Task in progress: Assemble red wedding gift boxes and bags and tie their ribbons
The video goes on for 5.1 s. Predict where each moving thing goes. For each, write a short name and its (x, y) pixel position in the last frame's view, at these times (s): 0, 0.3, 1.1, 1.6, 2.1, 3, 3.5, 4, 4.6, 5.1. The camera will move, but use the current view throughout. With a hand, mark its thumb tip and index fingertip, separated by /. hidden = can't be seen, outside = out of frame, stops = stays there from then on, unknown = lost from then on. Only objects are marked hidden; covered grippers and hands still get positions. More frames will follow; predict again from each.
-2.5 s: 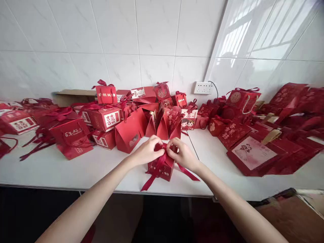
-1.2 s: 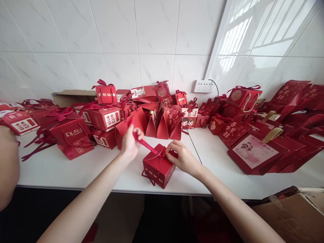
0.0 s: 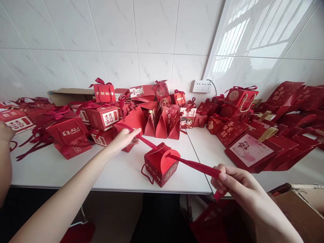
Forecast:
red satin ribbon: (183, 161) (184, 156) (177, 117) (161, 112) (161, 108) (164, 115) (162, 120) (164, 124) (162, 135) (163, 151)
left hand: (145, 130)/(138, 137) (143, 118)/(141, 124) (150, 124)/(148, 120) (160, 111)/(158, 114) (159, 102)/(156, 108) (168, 106)/(166, 114) (169, 106)/(169, 116) (170, 117)/(171, 122) (137, 131)/(136, 135) (120, 149)/(118, 150)
right hand: (217, 171)/(224, 191) (230, 159)/(224, 175) (181, 106)/(179, 106) (171, 107)/(172, 119) (168, 111)/(168, 123) (169, 107)/(173, 110) (164, 130)/(171, 131) (171, 127)/(166, 121) (191, 124)/(197, 121) (205, 143)/(211, 139)

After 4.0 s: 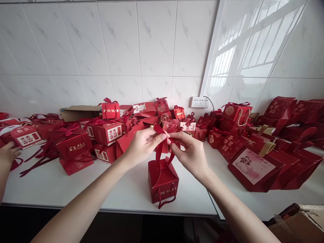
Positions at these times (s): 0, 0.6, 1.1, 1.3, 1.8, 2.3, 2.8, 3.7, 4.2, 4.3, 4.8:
red satin ribbon: (164, 140) (163, 150) (164, 166) (164, 168) (166, 167) (165, 170) (165, 170) (165, 172) (160, 170) (159, 171) (163, 166)
left hand: (169, 135)/(170, 139) (139, 147)/(138, 150) (123, 165)/(120, 165) (122, 169)/(118, 172) (145, 170)/(143, 173) (153, 167)/(149, 179) (152, 170)/(145, 179) (152, 172)/(144, 181) (154, 175)/(155, 167) (153, 176)/(154, 166) (159, 162)/(160, 167)
right hand: (170, 143)/(166, 137) (190, 140)/(195, 137) (206, 158)/(212, 154) (205, 160)/(211, 156) (183, 157)/(182, 166) (179, 162)/(180, 183) (178, 167)/(183, 177) (182, 170)/(186, 179) (165, 164)/(165, 170) (164, 164)/(163, 170) (166, 166)/(166, 161)

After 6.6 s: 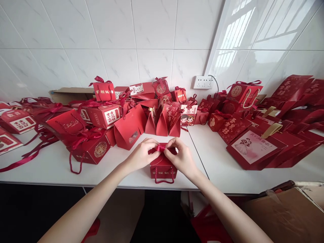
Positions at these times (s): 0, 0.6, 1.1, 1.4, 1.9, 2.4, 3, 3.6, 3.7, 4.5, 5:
red satin ribbon: (161, 148) (163, 147) (163, 148) (164, 148) (164, 147) (165, 151) (164, 153) (163, 152) (164, 153) stops
left hand: (159, 151)/(160, 153) (162, 146)/(164, 153) (161, 146)/(164, 154) (161, 146)/(164, 155) (157, 144)/(159, 151) (156, 151)/(157, 154) (156, 156)/(157, 159) (153, 154)/(152, 158) (152, 153)/(152, 158) (156, 151)/(148, 160) (155, 153)/(147, 162)
right hand: (166, 149)/(168, 149) (166, 147)/(169, 150) (168, 151)/(167, 152) (167, 152)/(164, 152) (174, 150)/(170, 154) (184, 150)/(175, 153) (168, 153)/(176, 160) (171, 150)/(177, 158) (173, 150)/(179, 159) (174, 153)/(179, 162) (179, 154)/(184, 163)

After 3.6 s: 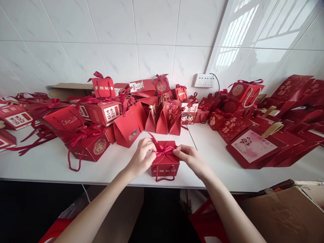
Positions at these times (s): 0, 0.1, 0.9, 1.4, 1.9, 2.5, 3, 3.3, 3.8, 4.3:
red satin ribbon: (164, 150) (164, 151) (165, 152) (166, 152) (172, 150) (170, 152) (171, 153) (170, 153) (169, 154) (169, 151)
left hand: (154, 152)/(153, 156) (153, 151)/(152, 156) (157, 150)/(148, 158) (155, 151)/(147, 160) (163, 150)/(164, 153) (164, 152)/(165, 157) stops
right hand: (172, 149)/(177, 156) (174, 149)/(179, 157) (175, 152)/(180, 160) (179, 152)/(184, 161) (179, 143)/(180, 149) (163, 141)/(171, 145) (157, 145)/(160, 147) (159, 142)/(160, 145) (159, 135)/(164, 138) (171, 136)/(180, 144)

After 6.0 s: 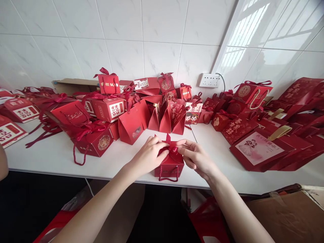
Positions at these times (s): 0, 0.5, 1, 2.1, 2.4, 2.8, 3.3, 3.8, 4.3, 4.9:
left hand: (167, 150)/(170, 148) (167, 151)/(168, 147) (167, 151)/(168, 146) (166, 151)/(167, 147) (167, 151)/(168, 147) (166, 151)/(168, 147) (166, 151)/(168, 147) (167, 151)/(169, 144) (159, 151)/(147, 159) (160, 151)/(150, 160)
right hand: (176, 149)/(176, 147) (175, 145)/(177, 147) (179, 154)/(175, 152) (179, 147)/(177, 145) (180, 147)/(178, 147) (184, 150)/(179, 148) (182, 152)/(185, 154) (177, 148)/(190, 162) (177, 152)/(186, 160) (184, 154)/(188, 159)

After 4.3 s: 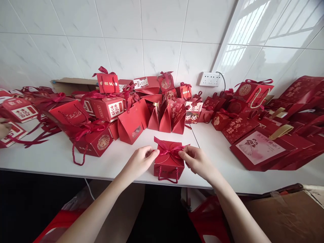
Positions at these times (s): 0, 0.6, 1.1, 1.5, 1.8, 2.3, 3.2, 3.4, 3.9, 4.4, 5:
red satin ribbon: (169, 151) (169, 150) (169, 150) (169, 150) (170, 151) (170, 151) (177, 155) (176, 154) (176, 154) (176, 155) (176, 150)
left hand: (159, 150)/(147, 159) (160, 151)/(150, 159) (160, 151)/(150, 160) (160, 151)/(150, 159) (160, 152)/(150, 160) (160, 151)/(150, 158) (174, 147)/(170, 152) (171, 147)/(167, 152) stops
right hand: (177, 151)/(186, 160) (184, 153)/(188, 159) (183, 153)/(189, 162) (179, 154)/(190, 162) (186, 153)/(190, 160) (186, 154)/(190, 162) (186, 157)/(191, 167) (183, 159)/(191, 169) (179, 151)/(191, 164) (179, 158)/(185, 162) (178, 151)/(183, 156)

